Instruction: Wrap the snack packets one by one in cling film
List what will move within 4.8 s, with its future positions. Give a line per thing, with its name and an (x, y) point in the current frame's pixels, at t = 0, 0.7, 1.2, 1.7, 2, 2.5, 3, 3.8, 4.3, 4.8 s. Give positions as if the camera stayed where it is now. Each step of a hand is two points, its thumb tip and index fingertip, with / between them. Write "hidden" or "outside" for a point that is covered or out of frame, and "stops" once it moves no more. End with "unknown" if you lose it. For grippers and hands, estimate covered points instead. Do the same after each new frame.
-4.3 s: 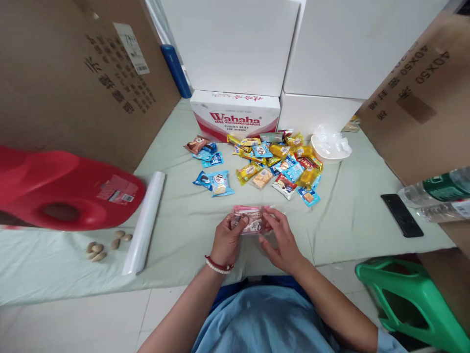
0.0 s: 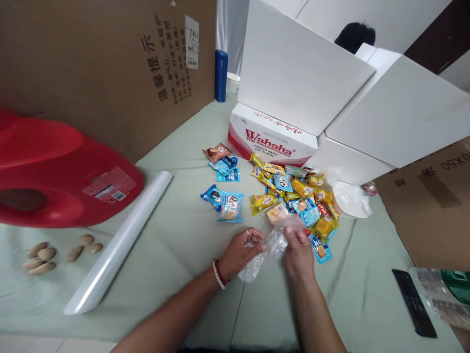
clear cling film sheet: (269, 247) (251, 229) (258, 235) (257, 240) (257, 241) (260, 237) (260, 233) (271, 230) (266, 238) (272, 243)
crumpled cling film piece: (351, 196) (351, 196) (345, 186) (344, 187) (354, 194) stops
left hand: (267, 244)/(261, 242) (252, 225)/(256, 225) (258, 231)/(260, 229) (263, 240)/(260, 235) (262, 236)/(260, 235) (258, 231)/(259, 233) (257, 230)/(257, 235) (261, 237)/(255, 246) (271, 259)/(267, 252) (245, 228)/(242, 232)
right hand: (288, 229)/(286, 224) (273, 257)/(265, 251) (359, 175)/(361, 177) (363, 171)/(359, 168) (322, 182)/(325, 175) (344, 190)/(349, 186) (273, 239)/(271, 239) (293, 236)/(292, 238) (276, 246)/(274, 246) (309, 249)/(309, 248)

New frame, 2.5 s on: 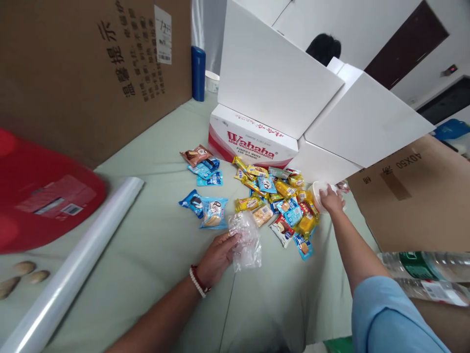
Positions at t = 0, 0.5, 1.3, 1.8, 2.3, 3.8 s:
clear cling film sheet: (246, 241) (246, 237) (257, 232) (252, 241) (258, 246) (256, 283)
left hand: (244, 235)/(245, 237) (243, 234)/(243, 238) (247, 241)/(241, 250) (258, 262)/(254, 255) (230, 233)/(227, 237) (256, 275)/(249, 283)
right hand: (323, 189)/(327, 185) (259, 241)/(257, 242) (278, 237)/(278, 238) (262, 248)/(260, 249) (294, 248)/(294, 247) (253, 321)/(250, 307)

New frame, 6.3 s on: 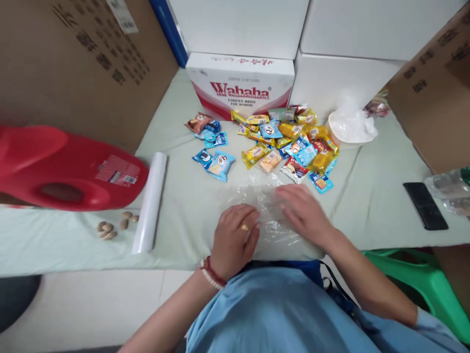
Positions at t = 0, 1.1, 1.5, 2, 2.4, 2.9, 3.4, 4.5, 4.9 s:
clear cling film sheet: (266, 214) (259, 215) (233, 223) stops
brown snack packet: (198, 123) (198, 123) (198, 123) (194, 121) (213, 124) (260, 211) (255, 206) stops
blue biscuit packet: (206, 134) (206, 134) (206, 134) (206, 134) (206, 134) (206, 134) (206, 134) (214, 139) (256, 175)
right hand: (284, 211)/(277, 197) (297, 172)/(294, 169) (257, 127)/(263, 121) (185, 132)/(185, 124) (213, 122)/(216, 125) (273, 204)/(267, 210) (256, 211)/(250, 198) (225, 148)/(218, 140) (251, 162)/(250, 164)

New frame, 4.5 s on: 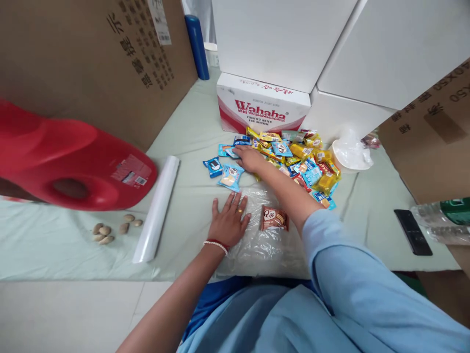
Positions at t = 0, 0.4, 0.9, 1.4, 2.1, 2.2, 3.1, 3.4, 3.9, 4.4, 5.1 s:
clear cling film sheet: (264, 235) (264, 235) (264, 235) (279, 239) (277, 229) (276, 230) (282, 239) (267, 237) (267, 237) (267, 237) (270, 235)
brown snack packet: (275, 219) (275, 219) (275, 219) (275, 219) (275, 219) (275, 219) (270, 221) (269, 222) (268, 220) (267, 218) (259, 223)
blue biscuit packet: (233, 152) (274, 192) (275, 217) (280, 221) (280, 221) (280, 221) (280, 221) (279, 219) (280, 217) (279, 217) (273, 223)
left hand: (248, 214)/(247, 198) (249, 214)/(248, 198) (245, 213)/(246, 198) (235, 275)/(242, 255) (243, 233)/(247, 224) (242, 243)/(254, 232) (272, 244)/(276, 234) (249, 225)/(249, 213) (254, 224)/(253, 206) (252, 224)/(252, 206) (238, 262)/(249, 247)
right hand: (239, 161)/(233, 152) (270, 178)/(267, 180) (277, 205)/(273, 199) (311, 263)/(303, 260) (305, 228)/(295, 219) (303, 226)/(290, 210) (256, 194)/(250, 192) (283, 229)/(281, 225) (277, 229)/(277, 208) (278, 227)/(274, 206) (300, 269)/(292, 259)

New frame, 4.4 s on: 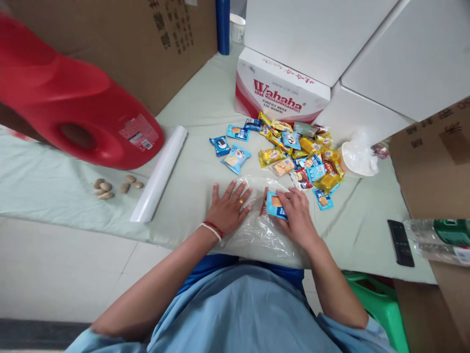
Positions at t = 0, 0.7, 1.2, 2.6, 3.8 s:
clear cling film sheet: (261, 222) (265, 220) (262, 207) (266, 202) (248, 200)
brown snack packet: (266, 203) (257, 207) (257, 207) (258, 201) (253, 199)
blue biscuit packet: (277, 205) (270, 209) (270, 209) (275, 205) (264, 204)
left hand: (250, 207)/(252, 190) (230, 239)/(244, 228) (226, 220)/(229, 223) (256, 221)/(266, 215) (262, 220)/(272, 212)
right hand: (274, 214)/(275, 193) (288, 256)/(282, 245) (297, 212)/(292, 215) (276, 194)/(274, 198) (266, 204)/(263, 201)

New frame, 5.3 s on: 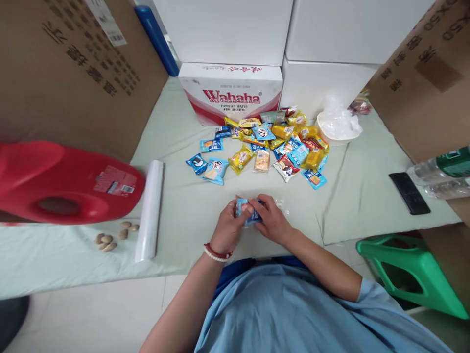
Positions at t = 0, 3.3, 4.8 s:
crumpled cling film piece: (340, 121) (333, 111) (255, 180)
right hand: (258, 220)/(247, 198) (327, 110)/(331, 108) (259, 192)/(262, 187)

